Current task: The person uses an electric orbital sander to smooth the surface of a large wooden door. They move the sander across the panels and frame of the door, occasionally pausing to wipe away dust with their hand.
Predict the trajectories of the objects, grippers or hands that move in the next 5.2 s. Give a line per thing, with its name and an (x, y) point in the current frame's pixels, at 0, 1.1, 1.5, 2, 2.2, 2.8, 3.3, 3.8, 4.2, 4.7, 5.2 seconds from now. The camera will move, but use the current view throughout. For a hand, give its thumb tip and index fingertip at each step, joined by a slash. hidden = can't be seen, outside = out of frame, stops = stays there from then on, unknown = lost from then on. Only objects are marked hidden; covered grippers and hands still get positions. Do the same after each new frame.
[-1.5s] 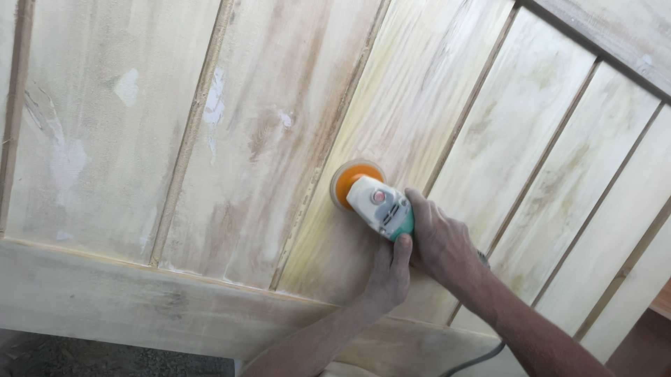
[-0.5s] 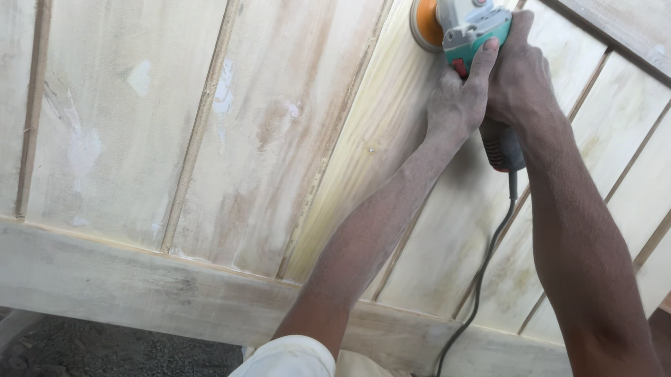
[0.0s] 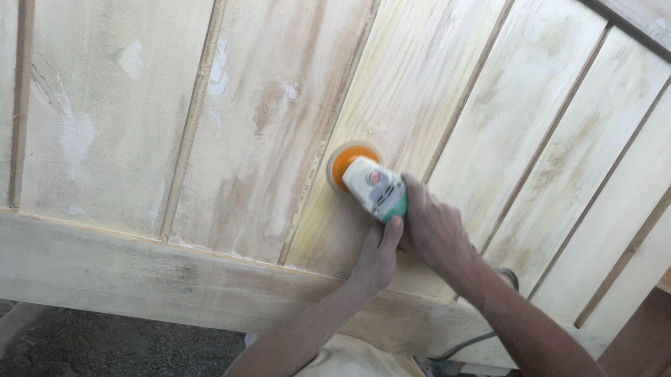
teal and silver electric sander with orange disc: (385, 197) (410, 156) (437, 108) (470, 28) (482, 4) (421, 123) (416, 90) outside (449, 36) (432, 12) outside
left hand: (399, 219)/(399, 207) (425, 173)/(433, 181) (451, 125)/(449, 128) (485, 44)/(466, 69) (497, 17)/(474, 47) (436, 140)/(429, 131) (433, 108)/(428, 103) outside/(472, 13) (465, 54)/(448, 61) (452, 26)/(440, 39) outside
right hand: (391, 230)/(410, 176) (412, 182)/(432, 133) (431, 138)/(461, 92) (463, 66)/(502, 18) (473, 38)/outside (424, 152)/(448, 101) (426, 119)/(445, 70) (470, 19)/outside (444, 76)/(481, 29) (433, 52)/(467, 4) outside

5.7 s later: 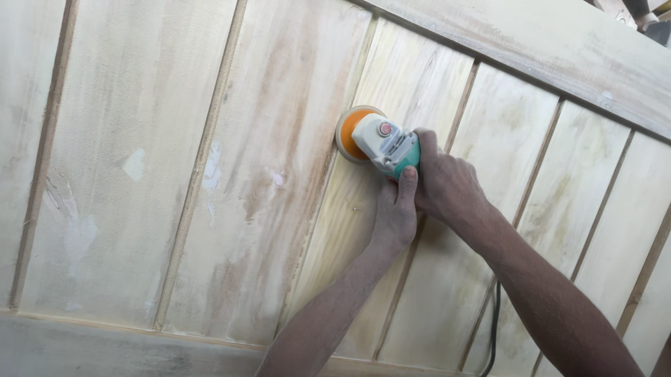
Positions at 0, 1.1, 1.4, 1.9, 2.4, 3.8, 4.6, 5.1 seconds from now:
teal and silver electric sander with orange disc: (396, 150) (427, 64) (412, 56) (485, 111) (444, 233) (433, 283) (397, 354) (397, 350)
left hand: (410, 165)/(404, 155) (435, 76)/(428, 100) (421, 70)/(423, 92) (498, 121)/(467, 142) (466, 251)/(454, 228) (454, 308)/(435, 288) outside/(399, 350) outside/(400, 353)
right hand: (400, 176)/(422, 136) (416, 97)/(455, 63) (404, 89)/(441, 60) (461, 140)/(508, 116) (445, 256)/(468, 215) (424, 308)/(451, 269) outside/(415, 335) (397, 376)/(417, 336)

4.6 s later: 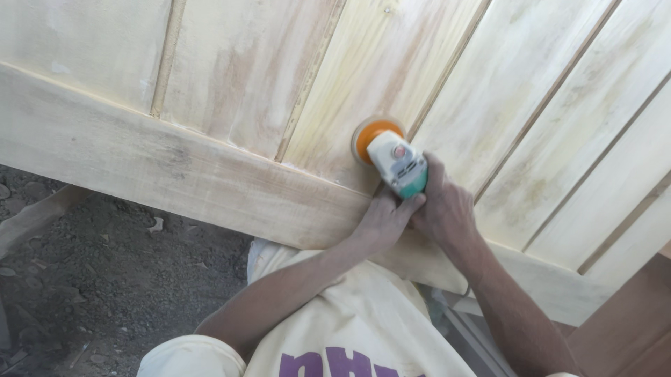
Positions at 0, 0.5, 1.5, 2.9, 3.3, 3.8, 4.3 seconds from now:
teal and silver electric sander with orange disc: (407, 173) (408, 168) (335, 180) (453, 84) (497, 4) (438, 125) (408, 175)
left hand: (423, 195)/(408, 176) (423, 194)/(408, 182) (354, 205)/(348, 214) (471, 106)/(452, 114) (516, 19)/(485, 46) (451, 145)/(435, 133) (425, 195)/(419, 191)
right hand: (404, 198)/(431, 154) (403, 194)/(434, 151) (349, 209)/(362, 165) (441, 115)/(479, 68) (475, 33)/outside (430, 152)/(464, 106) (419, 199)/(435, 151)

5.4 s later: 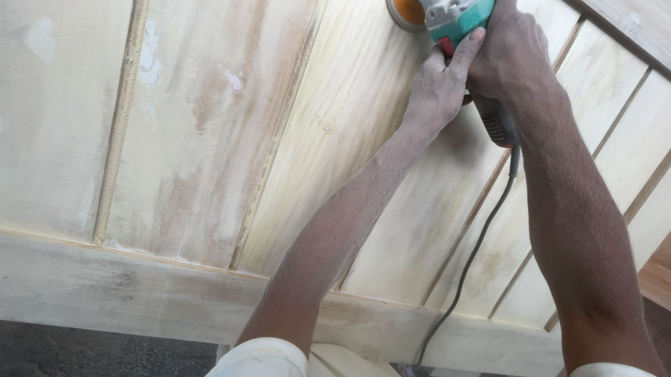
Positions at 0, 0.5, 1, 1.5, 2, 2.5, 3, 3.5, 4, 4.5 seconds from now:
teal and silver electric sander with orange disc: (460, 17) (398, 117) (467, 65) (485, 12) (439, 128) (491, 30) (479, 46) (439, 84) outside (363, 160)
left hand: (476, 36)/(458, 51) (422, 141)/(412, 134) (490, 87)/(469, 101) (509, 32)/(476, 46) (465, 147)/(453, 140) (513, 52)/(485, 73) (499, 70)/(472, 75) (465, 103)/(450, 99) (486, 11)/(458, 34) (388, 183)/(394, 180)
right hand: (450, 58)/(497, 4) (399, 148)/(429, 99) (456, 103)/(498, 52) (469, 54)/outside (437, 152)/(467, 106) (475, 72)/(525, 19) (460, 87)/(510, 40) (439, 118)/(469, 66) (449, 37)/outside (382, 185)/(387, 130)

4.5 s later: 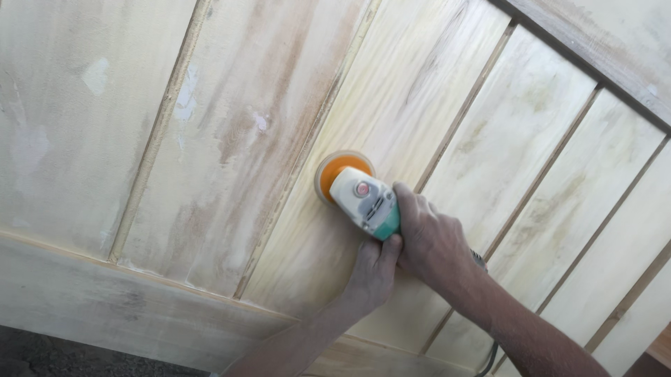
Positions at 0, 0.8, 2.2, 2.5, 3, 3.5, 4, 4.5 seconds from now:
teal and silver electric sander with orange disc: (375, 209) (443, 97) (381, 164) (411, 110) (367, 164) (289, 313) (293, 309) (262, 323)
left hand: (398, 235)/(404, 230) (457, 124)/(445, 138) (399, 189)/(403, 194) (424, 139)/(424, 157) (376, 199)/(376, 199) (307, 336)/(314, 331) (303, 338)/(312, 325) (279, 347)/(288, 338)
right hand: (392, 237)/(401, 185) (429, 133)/(473, 88) (391, 192)/(406, 145) (406, 146)/(441, 96) (360, 198)/(397, 155) (302, 344)/(306, 293) (302, 337)/(311, 290) (276, 351)/(280, 305)

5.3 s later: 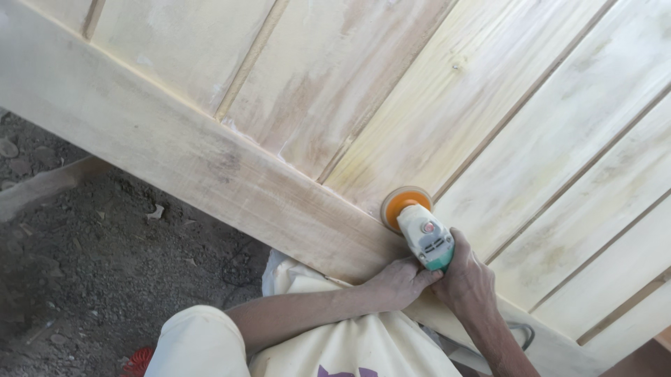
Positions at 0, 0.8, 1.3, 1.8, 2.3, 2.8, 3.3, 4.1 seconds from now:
teal and silver electric sander with orange disc: (432, 246) (529, 148) (614, 77) (477, 164) (432, 185) (538, 67) (480, 120) (467, 103)
left hand: (439, 270)/(432, 265) (534, 172)/(515, 176) (451, 191)/(482, 142) (436, 81)/(434, 42) (458, 205)/(451, 201) (571, 75)/(529, 88) (492, 137)/(483, 134) (478, 116)/(474, 124)
right hand: (431, 270)/(455, 227) (508, 176)/(559, 140) (576, 111)/(644, 74) (471, 195)/(508, 152) (444, 214)/(468, 170) (517, 94)/(571, 64) (471, 152)/(515, 107) (464, 129)/(500, 85)

